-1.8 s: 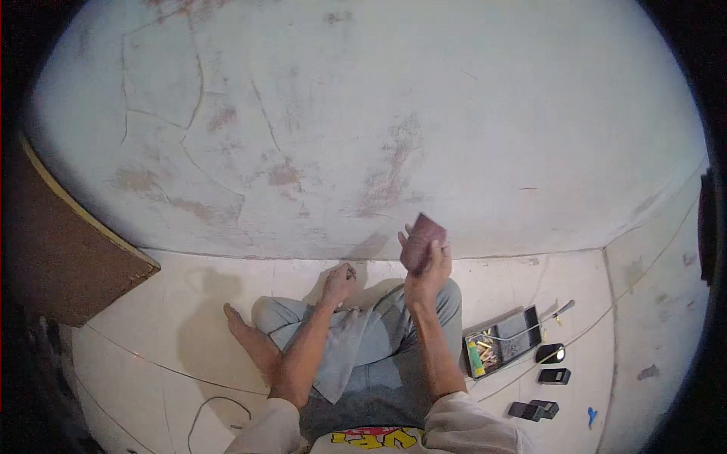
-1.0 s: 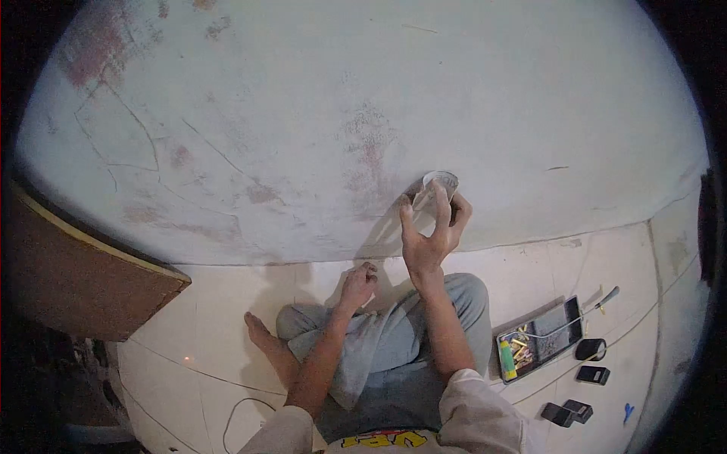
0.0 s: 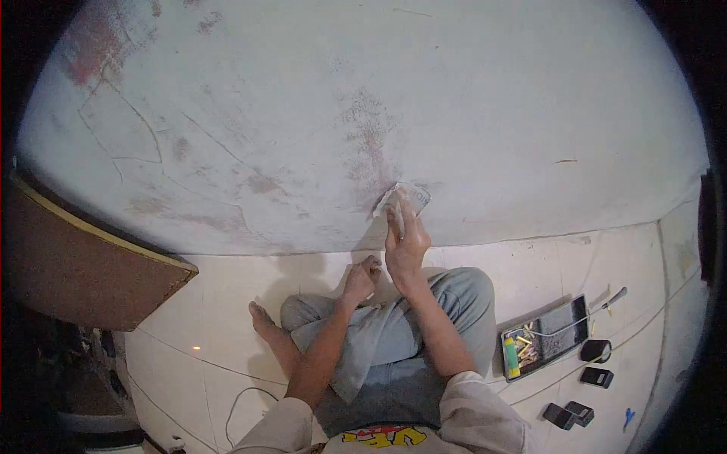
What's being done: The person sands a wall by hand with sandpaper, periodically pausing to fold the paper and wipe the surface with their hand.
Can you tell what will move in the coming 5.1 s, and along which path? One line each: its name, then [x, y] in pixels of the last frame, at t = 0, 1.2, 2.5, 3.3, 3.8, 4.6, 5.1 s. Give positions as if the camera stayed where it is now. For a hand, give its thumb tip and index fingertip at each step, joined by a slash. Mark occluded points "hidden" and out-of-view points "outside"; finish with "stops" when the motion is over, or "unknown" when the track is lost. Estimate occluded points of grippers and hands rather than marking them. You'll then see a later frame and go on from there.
maroon sandpaper sheet with pale backing: [402, 202] [418, 195] [408, 181] [406, 142] [405, 174] [417, 97] [396, 101]
right hand: [387, 212]/[400, 188] [407, 196]/[408, 177] [399, 189]/[392, 167] [391, 157]/[385, 134] [396, 180]/[392, 160] [396, 125]/[392, 89] [382, 128]/[374, 101]

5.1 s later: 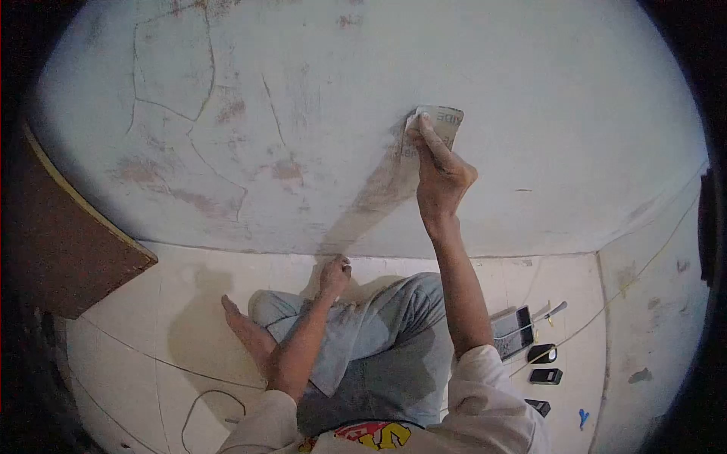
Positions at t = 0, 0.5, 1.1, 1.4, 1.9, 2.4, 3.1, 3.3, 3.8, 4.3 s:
maroon sandpaper sheet with pale backing: [434, 129] [440, 128] [368, 252] [364, 259] [356, 263] [393, 168] [425, 168] [397, 226] [413, 199] [426, 156]
small white cigarette: hidden hidden [347, 259] [358, 246] hidden hidden hidden hidden hidden hidden
left hand: [347, 265]/[345, 259] [347, 264]/[344, 259] [350, 262]/[349, 256] [353, 270]/[351, 247] [360, 265]/[356, 256] [391, 181]/[406, 153] [421, 185]/[440, 161] [391, 229]/[413, 215] [404, 206]/[427, 188] [420, 174]/[443, 155]
right hand: [416, 145]/[420, 126] [421, 142]/[425, 125] [366, 253]/[367, 238] [366, 253]/[364, 248] [374, 249]/[367, 256] [372, 251]/[371, 244] [369, 258]/[372, 248] [366, 259]/[371, 249] [365, 261]/[370, 251] [365, 263]/[367, 254]

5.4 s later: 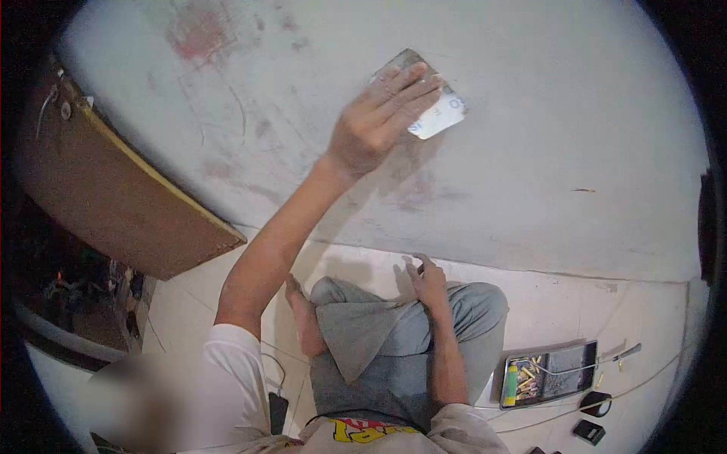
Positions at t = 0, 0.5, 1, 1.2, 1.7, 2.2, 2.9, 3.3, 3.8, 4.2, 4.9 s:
maroon sandpaper sheet with pale backing: [418, 95] [424, 130] [433, 204] [446, 94] [392, 259] [403, 264] [405, 264] [403, 263] [405, 268] stops
small white cigarette: hidden hidden hidden hidden [419, 262] [424, 277] [423, 265] [424, 269] [424, 258] [425, 257] hidden
left hand: [416, 124]/[438, 95] [421, 152]/[436, 127] [431, 207]/[449, 187] [443, 124]/[460, 94] [382, 249]/[389, 245] [393, 262]/[394, 252] [397, 256]/[393, 246] [390, 255]/[389, 246] [396, 259]/[396, 251] stops
right hand: [409, 264]/[417, 254] [408, 265]/[416, 255] [408, 265]/[415, 255] [407, 266]/[415, 256] [421, 254]/[420, 252] [415, 264]/[418, 258] [413, 262]/[418, 265] [410, 261]/[416, 263] [414, 257]/[417, 256] [418, 257]/[421, 254] [422, 256]/[430, 250]

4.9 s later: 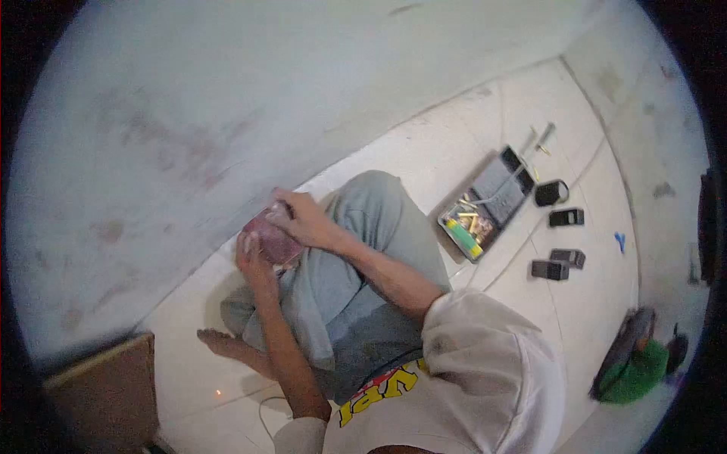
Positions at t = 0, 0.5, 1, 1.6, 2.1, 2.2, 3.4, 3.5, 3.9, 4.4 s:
maroon sandpaper sheet with pale backing: [274, 235] [273, 241] [273, 248] [296, 147] [228, 151] [201, 73] [192, 54] [207, 129] outside outside
left hand: [260, 234]/[251, 225] [257, 231]/[248, 222] [259, 232]/[256, 225] [246, 234]/[248, 223] stops
right hand: [272, 211]/[275, 197] [271, 216]/[266, 197] [261, 237]/[259, 229] [284, 149]/[276, 139] [231, 143]/[202, 143] [200, 84]/[169, 81] [213, 70]/[150, 63] [226, 121]/[173, 120] [221, 7]/outside [239, 12]/outside

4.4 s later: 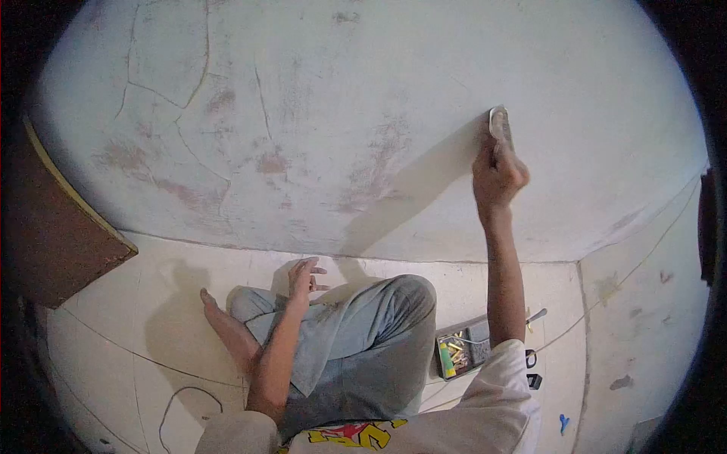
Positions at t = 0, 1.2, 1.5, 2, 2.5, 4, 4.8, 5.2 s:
maroon sandpaper sheet with pale backing: [500, 127] [395, 175] [448, 139] [392, 170] [384, 185] [387, 199] [461, 163] [439, 162]
right hand: [468, 152]/[477, 131] [398, 188]/[393, 158] [438, 160]/[440, 132] [387, 180]/[390, 167] [382, 180]/[382, 175] [385, 196]/[393, 178] [447, 163]/[452, 139] [430, 169]/[426, 146]

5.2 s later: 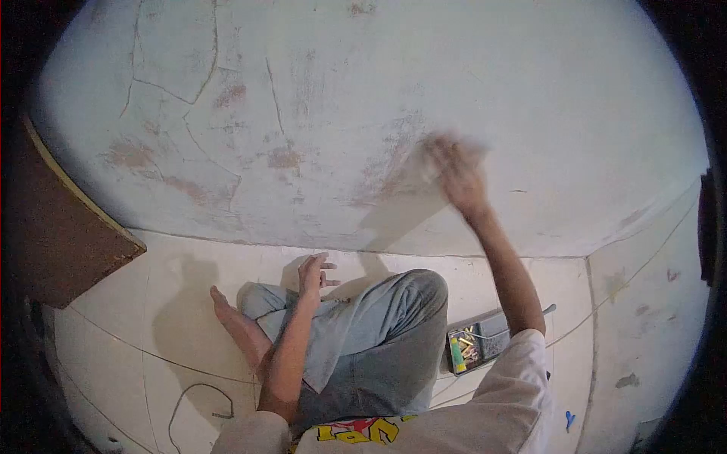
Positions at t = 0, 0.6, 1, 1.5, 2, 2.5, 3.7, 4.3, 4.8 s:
maroon sandpaper sheet with pale backing: [452, 157] [503, 114] [438, 177] [412, 195] [418, 196] [409, 204] [486, 130] [528, 107] [471, 149]
right hand: [443, 164]/[439, 140] [463, 136]/[465, 108] [436, 180]/[426, 163] [412, 200]/[402, 181] [420, 198]/[410, 180] [408, 207]/[398, 189] [459, 145]/[458, 122] [497, 118]/[502, 94] [448, 161]/[441, 140]

